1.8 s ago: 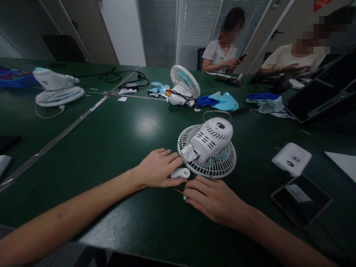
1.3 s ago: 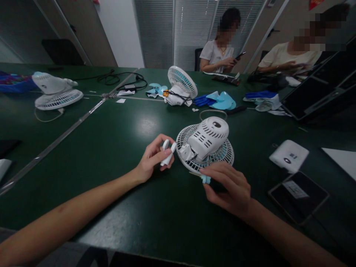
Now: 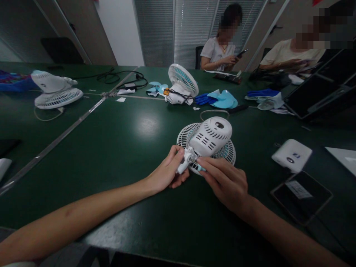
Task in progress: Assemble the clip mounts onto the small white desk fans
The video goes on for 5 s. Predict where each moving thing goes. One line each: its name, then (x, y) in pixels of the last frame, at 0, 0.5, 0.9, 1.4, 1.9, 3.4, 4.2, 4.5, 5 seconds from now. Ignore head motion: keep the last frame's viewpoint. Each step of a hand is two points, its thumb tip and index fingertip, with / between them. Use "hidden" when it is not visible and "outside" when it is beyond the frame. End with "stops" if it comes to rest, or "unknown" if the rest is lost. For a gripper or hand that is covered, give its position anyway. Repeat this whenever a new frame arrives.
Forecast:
white plastic clip mount: (185, 162) (186, 161) (189, 164) (192, 166) (196, 168) (195, 168) stops
left hand: (184, 150)/(185, 158) (191, 167)/(189, 152) (194, 174)/(190, 163) (196, 180)/(194, 158) (196, 182)/(196, 159) (195, 182)/(195, 159) stops
right hand: (206, 171)/(199, 161) (208, 169)/(202, 156) (214, 169)/(204, 155) (208, 168)/(202, 160) (206, 164)/(211, 170) (212, 170)/(210, 166) (211, 170)/(209, 168) (211, 170)/(210, 166) (209, 168)/(209, 167)

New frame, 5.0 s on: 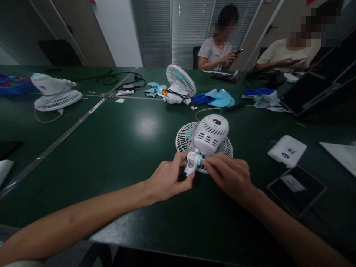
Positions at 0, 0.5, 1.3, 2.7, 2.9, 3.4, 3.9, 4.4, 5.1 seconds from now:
small white desk fan: (206, 141) (207, 141) (207, 141) (148, 113) (135, 106) (138, 105) (138, 105) (138, 105) (155, 112)
white plastic clip mount: (191, 164) (191, 164) (191, 165) (123, 113) (113, 111) (123, 110) (124, 115) (127, 117) (144, 121)
bolt with light blue knob: (200, 160) (200, 160) (200, 160) (122, 111) (114, 111) (125, 108) (131, 115) (133, 115) (160, 138)
left hand: (192, 177)/(192, 156) (192, 177)/(192, 156) (192, 177)/(192, 157) (126, 115)/(125, 109) (120, 113)/(114, 108) (127, 114)/(125, 105) (133, 117)/(125, 106) (134, 118)/(130, 109) (147, 123)/(145, 126)
right hand: (207, 164)/(207, 163) (207, 164)/(208, 162) (209, 165)/(207, 164) (214, 166)/(207, 162) (214, 166)/(206, 163) (212, 166)/(205, 164) (211, 166)/(204, 163) (211, 166)/(204, 164) (206, 167)/(198, 161)

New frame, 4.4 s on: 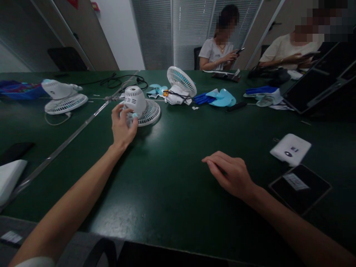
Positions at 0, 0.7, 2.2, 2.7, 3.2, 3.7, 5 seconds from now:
small white desk fan: (140, 107) (156, 112) (217, 151) stops
white plastic clip mount: (129, 118) (146, 122) (182, 157) (188, 156) (189, 159) (190, 162) (190, 163)
bolt with light blue knob: (135, 116) (161, 137) (186, 182) (201, 168) (202, 165) (199, 165) (198, 163)
left hand: (136, 119)/(132, 111) (149, 124)/(147, 127) (188, 163)/(184, 156) (188, 160)/(189, 154) (190, 166)/(193, 157) (191, 171)/(194, 159) (192, 173)/(194, 160)
right hand: (210, 164)/(203, 162) (206, 165)/(198, 160) (197, 185)/(185, 179) (206, 172)/(198, 163) (212, 171)/(199, 166) (206, 171)/(199, 167) (208, 173)/(199, 163)

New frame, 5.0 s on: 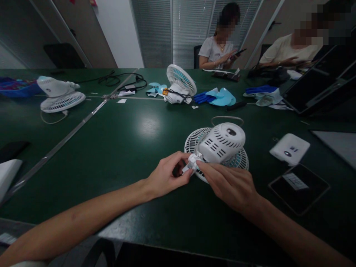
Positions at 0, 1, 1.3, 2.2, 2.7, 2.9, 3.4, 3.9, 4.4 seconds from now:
small white desk fan: (217, 150) (218, 149) (218, 150) (218, 149) (218, 149) (218, 150) (218, 150) (213, 149) (136, 108)
white plastic clip mount: (190, 163) (190, 163) (191, 164) (191, 164) (190, 164) (191, 164) (190, 164) (180, 146) (111, 112)
bolt with light blue knob: (198, 163) (197, 163) (200, 163) (200, 164) (199, 164) (200, 163) (199, 164) (182, 146) (112, 111)
left hand: (192, 173)/(194, 160) (191, 172)/(194, 160) (192, 174)/(195, 161) (192, 174)/(194, 160) (192, 173)/(194, 160) (192, 174)/(194, 161) (191, 173)/(194, 159) (182, 150)/(187, 144) (117, 114)/(112, 109)
right hand: (208, 173)/(200, 164) (209, 176)/(197, 169) (208, 176)/(198, 167) (211, 179)/(199, 172) (211, 179)/(199, 174) (209, 175)/(199, 168) (209, 175)/(200, 167) (209, 179)/(199, 172) (212, 172)/(202, 166)

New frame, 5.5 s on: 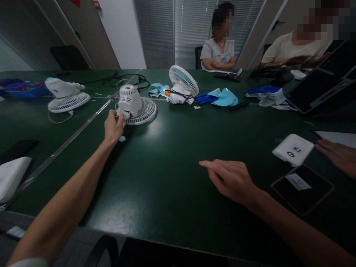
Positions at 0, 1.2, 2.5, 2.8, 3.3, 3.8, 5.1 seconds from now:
small white desk fan: (136, 106) (215, 149) stops
white plastic clip mount: (121, 115) (181, 171) (189, 157) (189, 158) (189, 159) stops
bolt with light blue knob: (122, 138) (167, 187) (194, 205) (189, 194) (208, 168) (205, 166) (198, 161)
left hand: (124, 114)/(121, 116) (180, 156)/(187, 152) (192, 161)/(189, 154) (191, 163)/(189, 158) (192, 163)/(189, 159) (194, 167)/(190, 161) (191, 169)/(194, 155)
right hand: (211, 169)/(201, 164) (187, 204)/(171, 191) (204, 196)/(194, 186) (194, 206)/(181, 197) (210, 172)/(209, 171) (208, 172)/(204, 171) (209, 172)/(198, 166)

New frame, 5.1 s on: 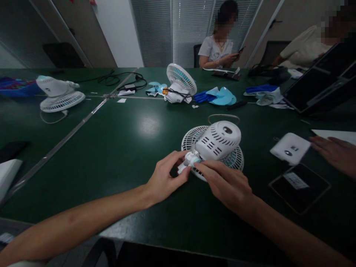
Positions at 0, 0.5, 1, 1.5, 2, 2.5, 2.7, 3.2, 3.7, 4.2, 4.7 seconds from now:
right hand: (207, 173)/(196, 167) (204, 173)/(201, 163) (205, 174)/(201, 166) (205, 174)/(202, 168) (206, 174)/(202, 167) (208, 174)/(201, 168) (209, 172)/(206, 170) stops

